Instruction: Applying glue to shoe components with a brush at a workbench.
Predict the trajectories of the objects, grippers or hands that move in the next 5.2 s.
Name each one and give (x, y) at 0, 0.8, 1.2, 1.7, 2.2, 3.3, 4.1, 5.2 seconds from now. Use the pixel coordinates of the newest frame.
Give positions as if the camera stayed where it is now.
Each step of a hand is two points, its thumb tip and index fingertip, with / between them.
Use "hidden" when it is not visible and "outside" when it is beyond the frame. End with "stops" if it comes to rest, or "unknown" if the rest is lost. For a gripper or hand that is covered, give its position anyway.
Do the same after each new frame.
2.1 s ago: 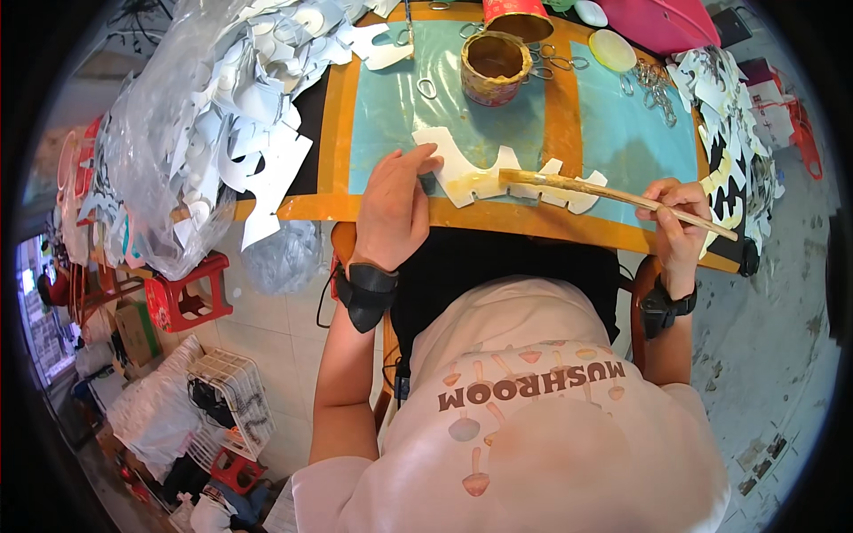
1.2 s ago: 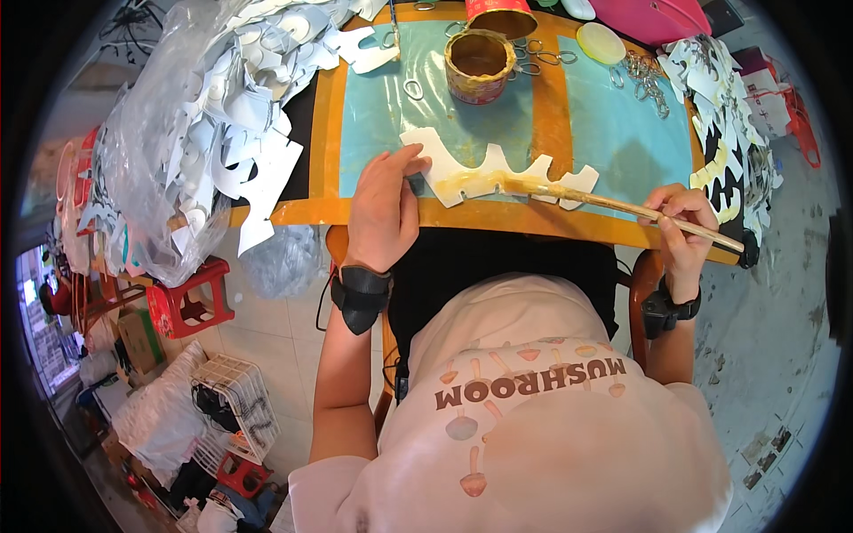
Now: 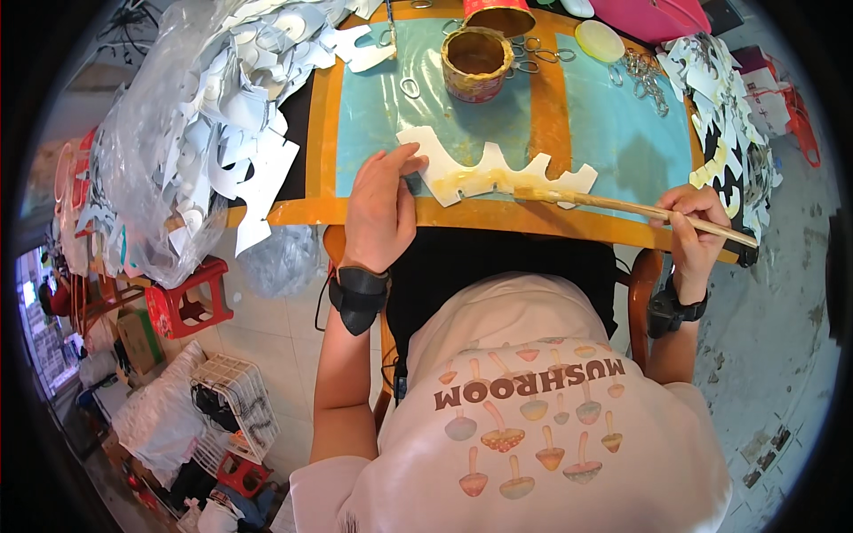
long wooden glue brush: (636, 208) (649, 196) (648, 199) (672, 75) (609, 11) (652, 204) (648, 217) (662, 224)
white notched shoe piece: (488, 177) (489, 177) (488, 177) (491, 178) (493, 177) (496, 177) (501, 179) (510, 179)
left hand: (396, 183)/(417, 148) (397, 183)/(415, 148) (398, 183)/(410, 145) (418, 171)/(420, 121) (417, 175)/(417, 124) (456, 188)/(464, 138) (469, 206)/(482, 155) (488, 215)/(508, 169)
right hand: (676, 209)/(682, 212) (693, 182)/(692, 206) (695, 185)/(693, 209) (740, 95)/(722, 94) outside/(646, 14) (702, 213)/(703, 213) (684, 224)/(695, 222) (697, 230)/(705, 230)

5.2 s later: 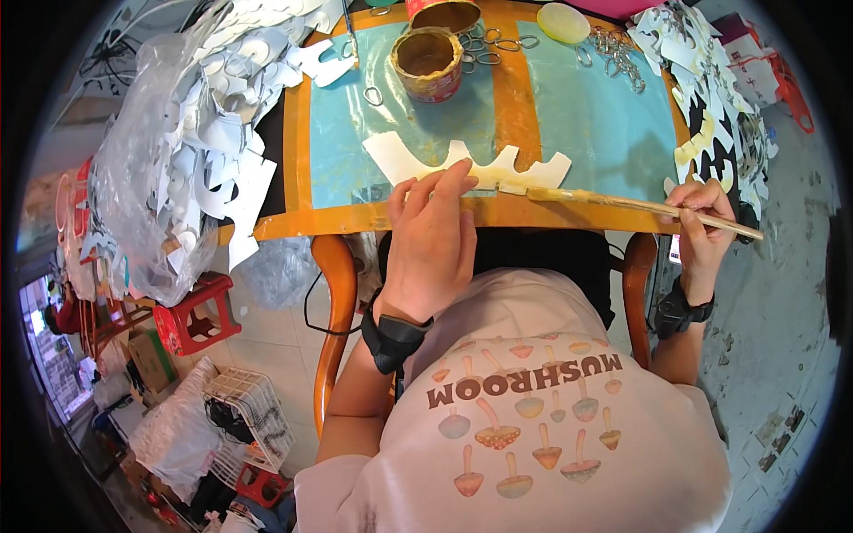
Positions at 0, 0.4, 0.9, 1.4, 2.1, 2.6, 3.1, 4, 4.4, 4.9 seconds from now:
long wooden glue brush: (645, 205) (659, 207) (654, 205) (647, 197) (653, 196) (659, 196) (670, 131) (560, 169) (564, 187) (590, 46)
white notched shoe piece: (476, 175) (467, 167) (465, 174) stops
left hand: (457, 213)/(469, 164) (473, 224)/(485, 175) (405, 190)/(388, 145) (386, 183)/(365, 144) (382, 185)/(361, 144) (377, 185)/(356, 146) (360, 189)/(346, 150) (368, 198)/(367, 158) stops
right hand: (684, 208)/(692, 207) (695, 210)/(703, 209) (690, 208)/(698, 210) (691, 189)/(697, 192) (697, 187)/(702, 199) (704, 193)/(709, 202) (742, 152)/(741, 164) (593, 149)/(612, 161) (590, 165)/(610, 174) (637, 38)/(650, 60)

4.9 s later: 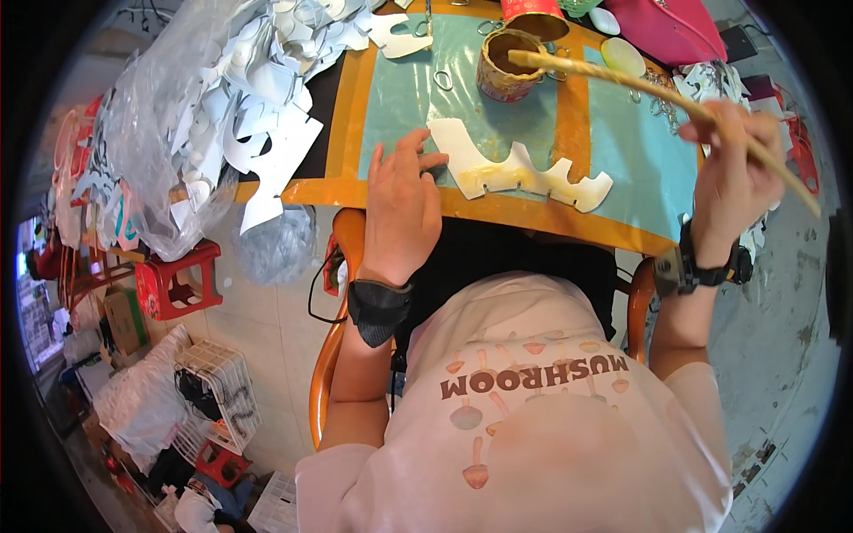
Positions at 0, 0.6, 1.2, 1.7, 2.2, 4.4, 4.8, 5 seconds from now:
long wooden glue brush: (673, 97) (658, 75) (651, 43) (612, 178) (612, 183) (769, 203) (774, 208) (763, 197)
white notched shoe piece: (516, 175) (517, 175) (515, 172) (514, 171) (513, 171) (567, 164) (637, 130) (617, 138)
right hand: (713, 104)/(716, 122) (690, 60)/(692, 75) (715, 83)/(706, 83) (654, 156)/(666, 175) (649, 162)/(664, 180) (791, 260)/(785, 253) (792, 267)/(787, 259) (787, 253)/(781, 245)

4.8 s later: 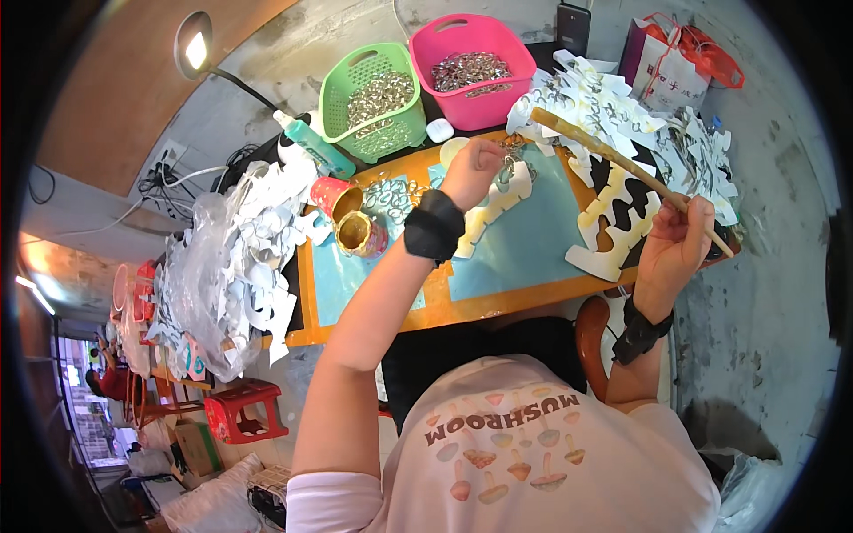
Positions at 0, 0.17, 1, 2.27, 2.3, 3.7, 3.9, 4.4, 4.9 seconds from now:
long wooden glue brush: (636, 169) (615, 173) (373, 184) (372, 166) (378, 167) (403, 279) stops
white notched shoe piece: (493, 207) (476, 225) stops
white notched shoe piece: hidden hidden (254, 303) (373, 279) (373, 279) (382, 286) stops
left hand: (498, 164)/(497, 155) (470, 156)/(470, 137) (244, 310)/(251, 315) (378, 300)/(362, 281) (370, 301)/(355, 283) (360, 333)/(353, 328) stops
right hand: (701, 204)/(692, 202) (682, 198)/(673, 196) (356, 186)/(376, 186) (361, 145)/(382, 148) (369, 142)/(389, 146) (417, 256)/(428, 261) (423, 255)/(434, 259) (412, 259)/(421, 263) (407, 258)/(418, 269)

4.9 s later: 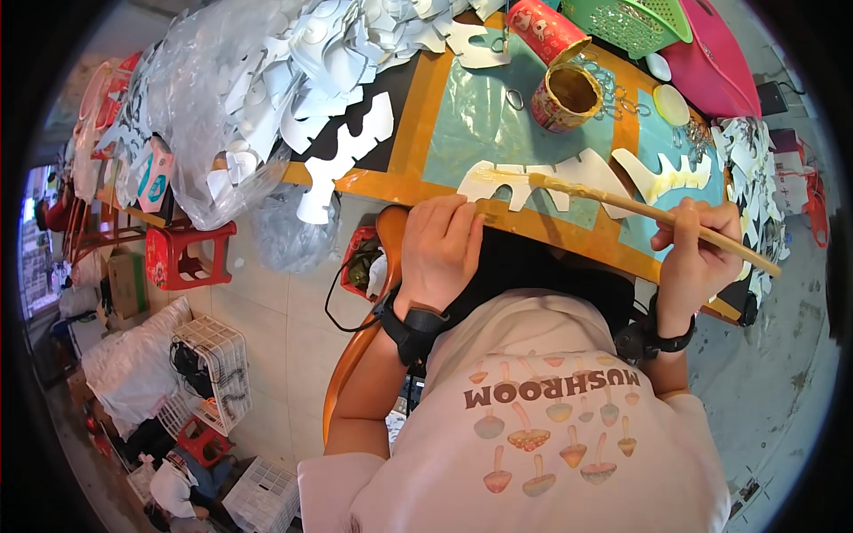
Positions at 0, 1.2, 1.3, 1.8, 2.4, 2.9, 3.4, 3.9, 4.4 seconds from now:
long wooden glue brush: (656, 215) (641, 209) (640, 208) (680, 212) (680, 103) (664, 74) (662, 109) (784, 104) (668, 197)
left hand: (476, 218)/(474, 206) (472, 216)/(472, 207) (472, 217)/(472, 208) (471, 217)/(472, 208) (460, 208)/(462, 194) (451, 200)/(456, 186) (453, 200)/(456, 184) (524, 231)/(527, 203) (565, 250)/(569, 212)
right hand: (683, 201)/(687, 222) (664, 199)/(673, 215) (663, 199)/(672, 212) (694, 203)/(701, 221) (670, 84)/(677, 100) (651, 58)/(673, 79) (711, 100)/(708, 108) (791, 152)/(774, 127) (721, 222)/(739, 195)

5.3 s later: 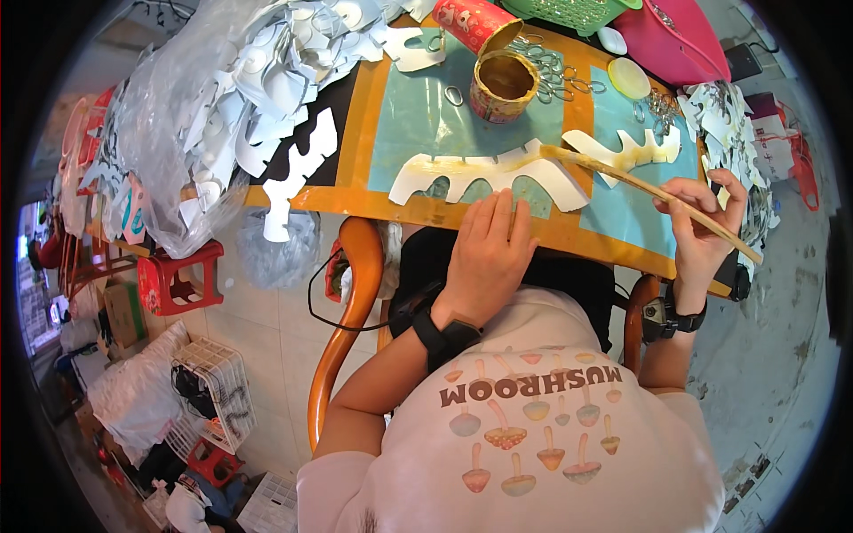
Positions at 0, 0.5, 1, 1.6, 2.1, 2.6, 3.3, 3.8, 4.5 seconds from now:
long wooden glue brush: (656, 192) (642, 202) (648, 192) (651, 201) (661, 201) (631, 215) (624, 178) (637, 185) (634, 197)
right hand: (670, 200)/(707, 172) (664, 207)/(700, 175) (665, 197)/(698, 169) (668, 202)/(703, 171) (672, 199)/(707, 169) (648, 214)/(682, 182) (666, 172)/(674, 173) (670, 178)/(680, 186) (671, 188)/(685, 197)

